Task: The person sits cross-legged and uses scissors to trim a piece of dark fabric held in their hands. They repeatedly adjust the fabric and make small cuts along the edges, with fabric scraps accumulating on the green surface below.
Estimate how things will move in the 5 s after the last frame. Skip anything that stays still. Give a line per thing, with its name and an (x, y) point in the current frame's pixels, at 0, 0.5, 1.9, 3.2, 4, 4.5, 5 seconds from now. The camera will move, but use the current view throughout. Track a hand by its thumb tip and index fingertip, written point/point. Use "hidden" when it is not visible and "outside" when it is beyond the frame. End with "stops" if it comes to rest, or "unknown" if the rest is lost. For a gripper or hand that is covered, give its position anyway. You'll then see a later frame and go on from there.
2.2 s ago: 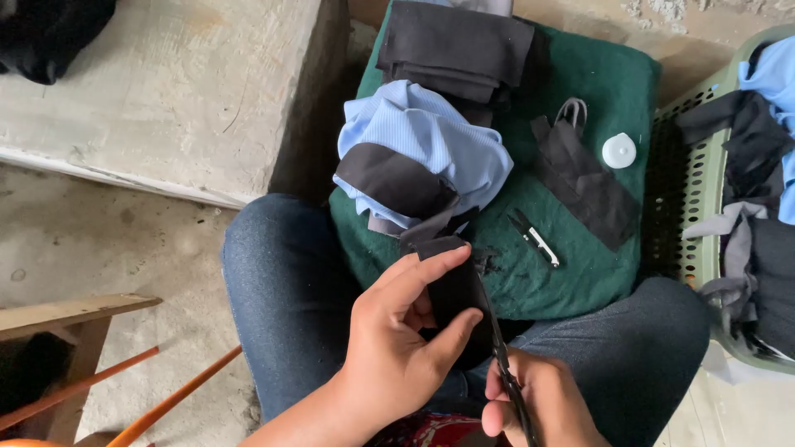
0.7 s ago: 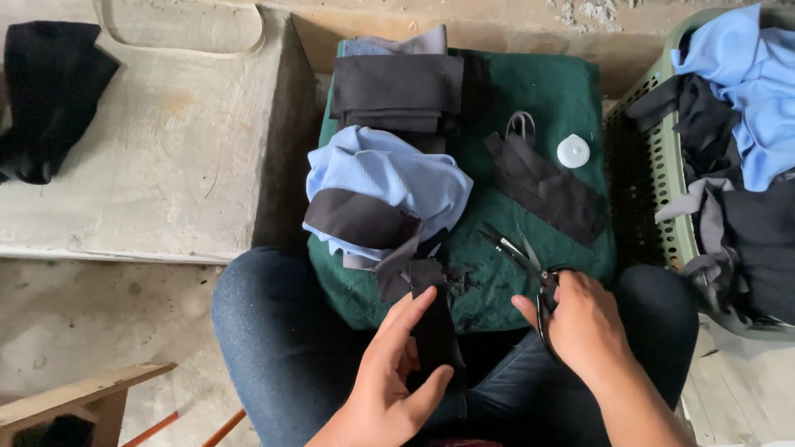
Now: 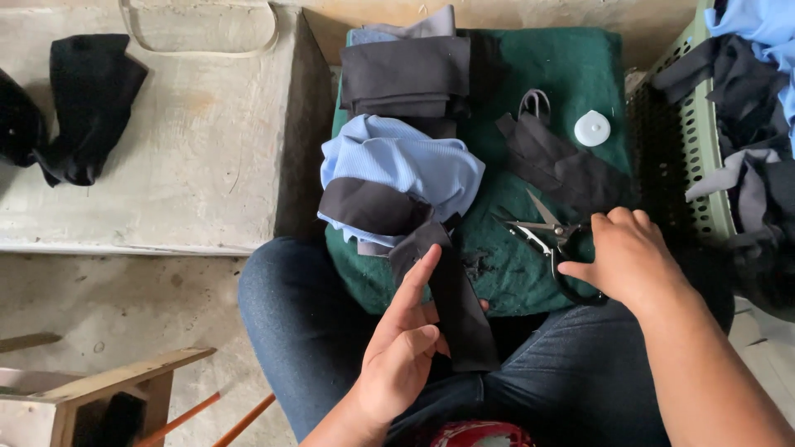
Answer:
dark fabric strip: (458, 302) (465, 333) (489, 349) (486, 343) (500, 343) (482, 325) (468, 298)
left hand: (432, 334)/(436, 248) (434, 324)/(450, 264) (466, 378)/(464, 321) (463, 340)/(471, 344) (500, 370)/(496, 332) (482, 341)/(492, 329) (468, 297)/(469, 299)
right hand: (563, 267)/(599, 232) (490, 387)/(472, 386) (491, 314)/(485, 319) (505, 333)/(495, 334) (499, 319)/(503, 308) (475, 319)/(475, 278) (471, 306)/(472, 295)

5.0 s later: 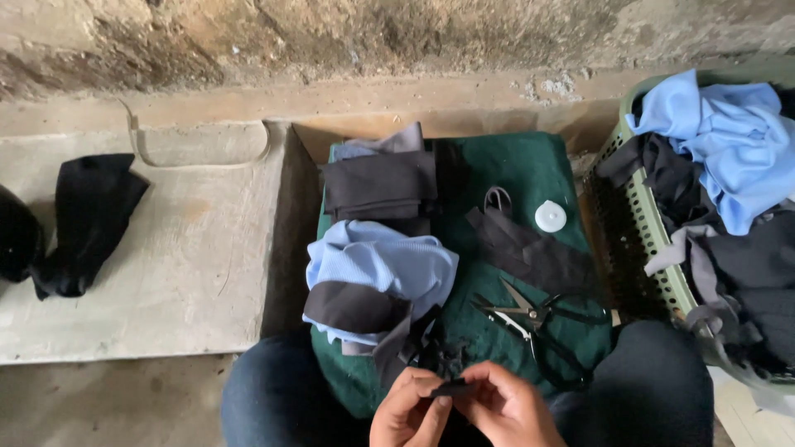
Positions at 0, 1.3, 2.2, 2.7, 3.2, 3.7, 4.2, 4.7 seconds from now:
dark fabric strip: (537, 258) (537, 258) (523, 246) (518, 349) (481, 375) (481, 417) outside outside
left hand: (448, 393)/(450, 395) (447, 348)/(454, 333) (440, 340)/(442, 332) (460, 334)/(505, 356) (479, 384)/(489, 382) (460, 413)/(483, 421) (441, 436)/(471, 424) outside
right hand: (457, 396)/(458, 384) (525, 225)/(529, 214) (546, 257)/(550, 241) (518, 331)/(509, 306) (501, 416)/(499, 380) (500, 403)/(498, 357) (490, 436)/(490, 422) (499, 440)/(506, 398)

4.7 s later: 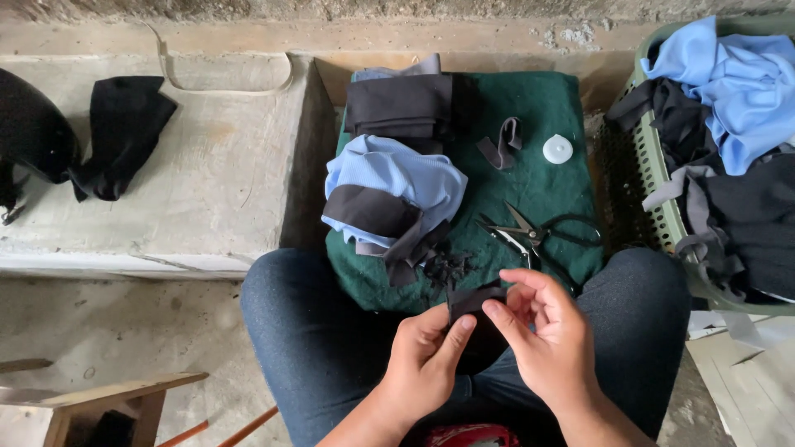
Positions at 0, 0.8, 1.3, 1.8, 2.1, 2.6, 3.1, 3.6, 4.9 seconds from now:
dark fabric strip: (477, 313) (477, 327) (475, 331) (483, 324) (503, 341) (522, 324) (521, 314) (506, 311) (456, 322)
left hand: (471, 317)/(491, 305) (468, 325)/(477, 319) (460, 325)/(462, 334) (471, 328)/(471, 328) (491, 347)/(486, 357) (471, 363)/(464, 350) (453, 331)/(448, 338) (439, 317)/(433, 331) (449, 317)/(450, 323)
right hand: (491, 308)/(500, 277) (497, 320)/(486, 310) (495, 323)/(485, 313) (508, 310)/(506, 312) (491, 327)/(483, 317) (584, 276)/(584, 274) (597, 268)/(599, 263) (584, 274)/(593, 264) (459, 317)/(468, 315)

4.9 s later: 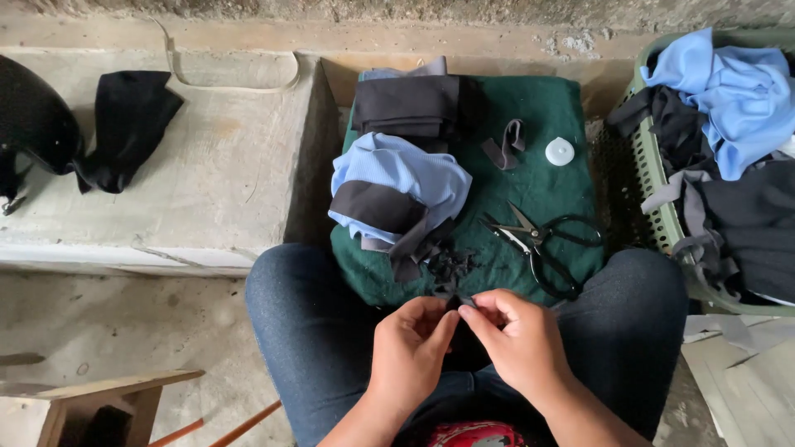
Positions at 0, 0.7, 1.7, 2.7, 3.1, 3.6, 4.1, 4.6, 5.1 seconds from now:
dark fabric strip: (461, 318) (455, 317) (464, 319) (480, 347) (484, 346) (488, 350) (477, 346) (482, 327) (491, 339)
left hand: (456, 312)/(455, 318) (452, 317)/(450, 310) (446, 321)/(455, 302) (463, 341)/(471, 316) (473, 342)/(476, 327) (480, 349)/(479, 330) (470, 338)/(471, 326) (487, 360)/(479, 333) (495, 372)/(487, 359)
right hand: (465, 313)/(472, 311) (460, 320)/(464, 312) (471, 320)/(474, 312) (492, 346)/(492, 319) (497, 344)/(493, 326) (501, 340)/(495, 326) (488, 348)/(482, 304) (499, 328)/(500, 328) (502, 327)/(503, 311)

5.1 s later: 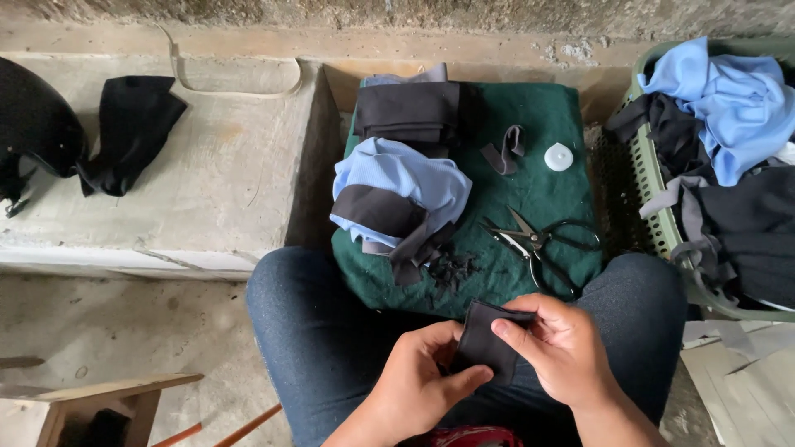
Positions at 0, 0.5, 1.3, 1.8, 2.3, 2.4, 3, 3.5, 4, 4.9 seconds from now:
black-handled scissors: (538, 240) (538, 240) (538, 240) (538, 240) (538, 240) (538, 240) (538, 240) (538, 240) (539, 238) (564, 243)
dark fabric strip: (489, 340) (486, 325) (503, 328) (487, 324) (464, 329) (463, 330) (449, 317) (454, 314) (437, 308) (431, 299)
left hand: (493, 373)/(485, 359) (465, 341)/(452, 300) (484, 349)/(489, 330) (469, 336)/(430, 269) (471, 326)/(468, 331) (469, 323)/(468, 327) (459, 317)/(448, 321) (450, 312)/(450, 312) (437, 307)/(435, 307) (428, 295)/(434, 282)
right hand: (500, 329)/(502, 313) (517, 320)/(516, 319) (526, 318)/(523, 305) (519, 313)/(515, 307) (488, 318)/(487, 311) (503, 309)/(498, 300) (472, 321)/(476, 319) outside (540, 253)/(534, 220) (541, 279)/(575, 221)

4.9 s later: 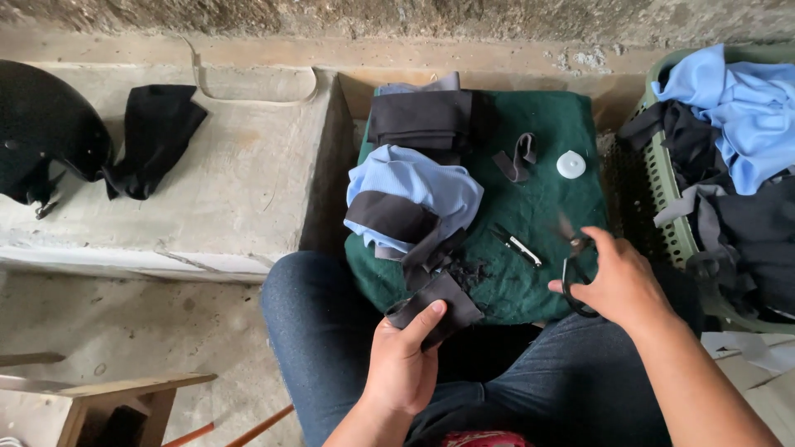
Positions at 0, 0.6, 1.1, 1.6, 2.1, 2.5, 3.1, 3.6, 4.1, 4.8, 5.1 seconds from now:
black-handled scissors: (576, 251) (538, 312) (562, 323) (558, 340) (538, 328) (538, 324) (551, 302) (540, 307) (527, 319) stops
dark fabric strip: (442, 305) (461, 329) (473, 336) (477, 350) (476, 350) (473, 346) (472, 330) (454, 334) (446, 340) stops
left hand: (440, 302)/(445, 289) (471, 328)/(454, 348) (464, 337)/(472, 329) (462, 346)/(464, 326) (465, 342)/(468, 342) (459, 336)/(460, 336) (449, 343)/(459, 327) (449, 337)/(431, 285) (461, 336)/(454, 338) (471, 344)/(461, 347) (473, 342)/(449, 362)
right hand: (553, 287)/(588, 229) (491, 334)/(504, 293) (507, 336)/(526, 299) (502, 351)/(521, 307) (494, 349)/(502, 300) (493, 344)/(503, 297) (502, 322)/(516, 279) (494, 327)/(508, 285) (484, 337)/(496, 294) stops

